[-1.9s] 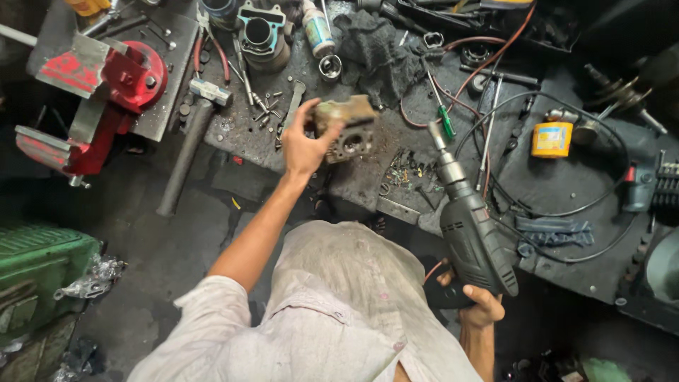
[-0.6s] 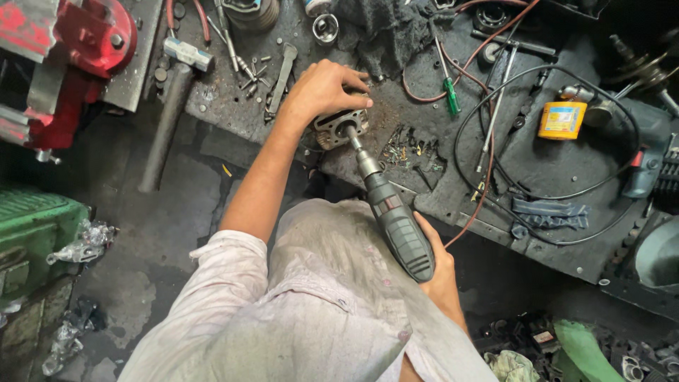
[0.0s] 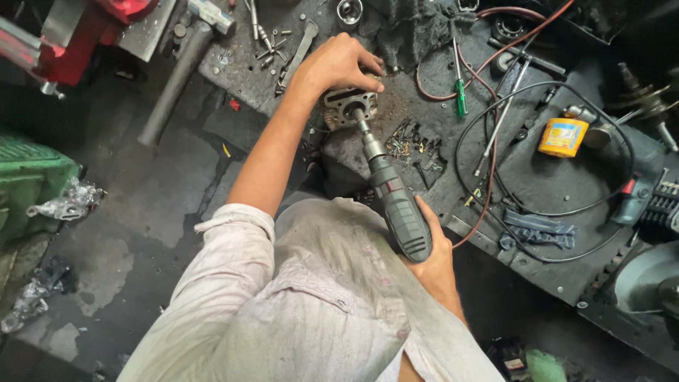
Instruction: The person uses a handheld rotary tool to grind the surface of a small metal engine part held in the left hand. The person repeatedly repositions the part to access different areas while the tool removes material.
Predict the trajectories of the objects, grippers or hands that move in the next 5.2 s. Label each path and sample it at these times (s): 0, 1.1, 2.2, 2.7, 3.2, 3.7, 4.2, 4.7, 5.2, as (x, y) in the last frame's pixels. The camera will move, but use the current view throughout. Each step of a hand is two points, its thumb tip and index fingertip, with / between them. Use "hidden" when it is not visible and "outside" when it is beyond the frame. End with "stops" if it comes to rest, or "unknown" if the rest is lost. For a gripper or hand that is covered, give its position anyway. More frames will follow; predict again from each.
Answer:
grey corded electric drill: (397, 204) (377, 198) (372, 207) (393, 213) (422, 218) (402, 219) (393, 213) (400, 211) (394, 207)
right hand: (392, 245)/(418, 198) (366, 249)/(399, 197) (362, 262)/(391, 212) (390, 263)/(410, 209) (405, 262)/(436, 219) (397, 267)/(421, 215) (393, 265)/(411, 207) (398, 263)/(411, 205) (393, 260)/(411, 204)

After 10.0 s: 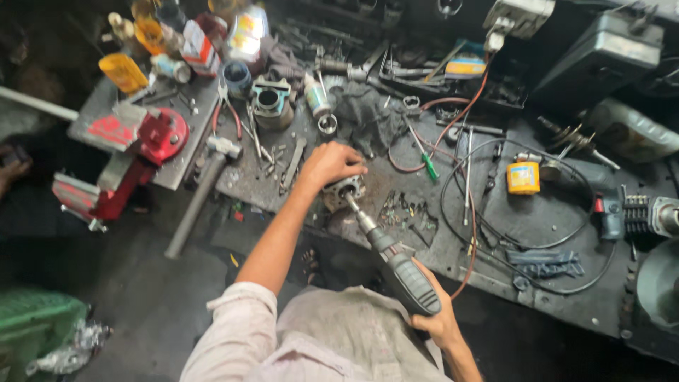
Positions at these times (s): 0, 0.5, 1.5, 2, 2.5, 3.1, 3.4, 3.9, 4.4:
right hand: (414, 321)/(412, 262) (412, 324)/(411, 265) (417, 323)/(413, 267) (417, 325)/(414, 268) (427, 317)/(412, 281) (425, 317)/(410, 272) (417, 320)/(415, 265) (419, 322)/(413, 266) (412, 325)/(408, 266)

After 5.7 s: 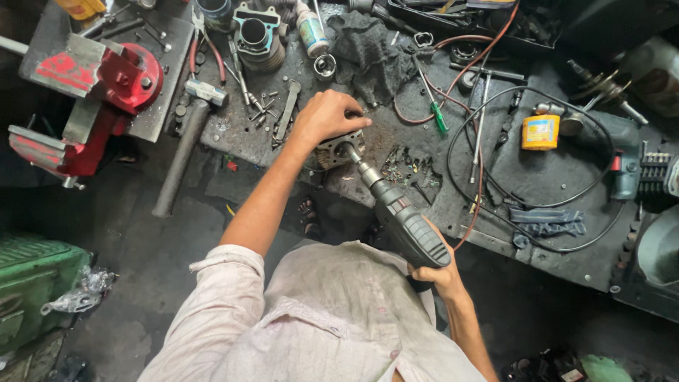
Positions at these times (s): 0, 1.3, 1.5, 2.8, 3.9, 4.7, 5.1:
grey corded electric drill: (406, 220) (391, 237) (388, 236) (437, 240) (387, 162) (369, 133) (392, 208)
small metal engine cylinder head: (339, 147) (340, 146) (339, 145) (346, 144) (351, 150) stops
left hand: (369, 123)/(360, 111) (367, 125)/(360, 114) (360, 127)/(354, 98) (345, 174)/(310, 131) (358, 178)/(324, 129) (359, 178)/(319, 137) (361, 179)/(323, 136)
right hand: (420, 274)/(415, 221) (395, 281)/(407, 227) (393, 285)/(406, 231) (437, 296)/(449, 245) (411, 209)/(390, 136) (397, 170)/(381, 106) (387, 264)/(406, 196)

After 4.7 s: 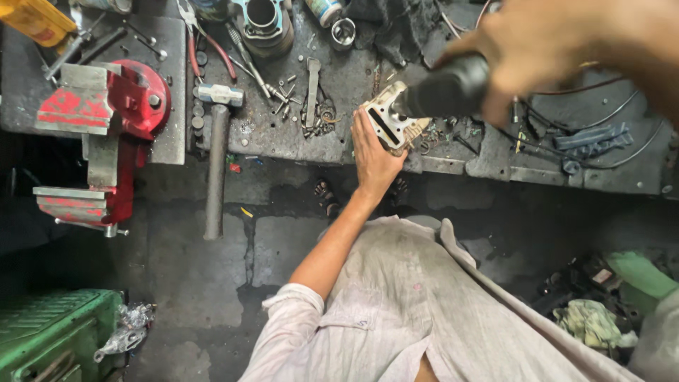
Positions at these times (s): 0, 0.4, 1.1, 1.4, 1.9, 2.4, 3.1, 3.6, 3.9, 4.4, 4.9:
grey corded electric drill: (446, 90) (474, 165) (496, 233) (493, 225) (491, 198) (474, 199) (512, 148) (483, 128) (484, 189) (456, 216) (486, 189)
small metal engine cylinder head: (396, 119) (395, 119) (390, 113) (382, 111) (381, 110) (383, 110) (385, 113) (383, 113) (386, 114) stops
left hand: (405, 143)/(359, 111) (409, 144)/(363, 108) (396, 139)/(358, 92) (386, 124)/(368, 80) (372, 90)/(367, 73) (370, 101)/(363, 79) (374, 104)/(371, 83) (371, 105)/(367, 85) (375, 105)/(374, 83) (379, 106)/(376, 85) (378, 106)/(377, 89)
right hand: (496, 122)/(447, 57) (487, 221)/(485, 149) (501, 286)/(513, 233) (500, 280)/(508, 225) (502, 250)/(501, 192) (485, 257)/(493, 193) (545, 201)/(511, 118) (535, 175)/(478, 98) (503, 242)/(484, 157) (463, 265)/(478, 203) (506, 242)/(490, 160)

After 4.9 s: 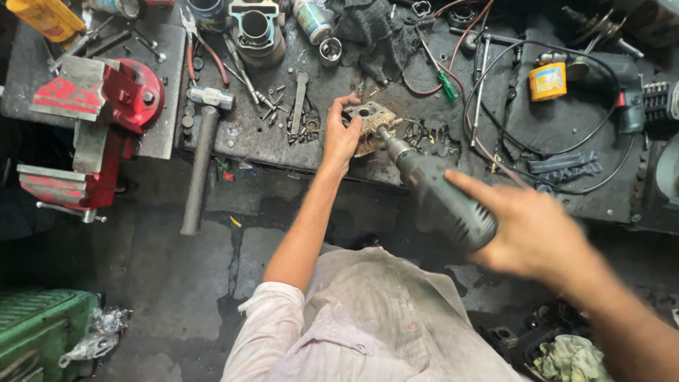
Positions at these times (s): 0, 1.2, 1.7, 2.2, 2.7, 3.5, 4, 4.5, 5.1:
grey corded electric drill: (446, 198) (446, 234) (476, 282) (489, 269) (486, 270) (492, 262) (476, 258) (485, 267) (521, 246)
small metal engine cylinder head: (369, 126) (396, 135) (390, 151) (358, 146) (375, 146) (371, 176) (362, 193) (360, 114) (358, 101)
left hand: (358, 120)/(357, 104) (406, 120)/(423, 98) (402, 128)/(424, 120) (346, 155)/(351, 140) (365, 179)/(369, 129) (348, 167)/(357, 162) (329, 182)/(360, 174) (370, 144)/(344, 104) (346, 146)/(372, 108)
right hand: (462, 250)/(450, 171) (460, 283)/(441, 218) (483, 336)/(493, 279) (484, 326)/(499, 272) (481, 327)/(498, 273) (483, 320)/(483, 284) (466, 314)/(467, 272) (472, 322)/(469, 287) (507, 298)/(496, 259)

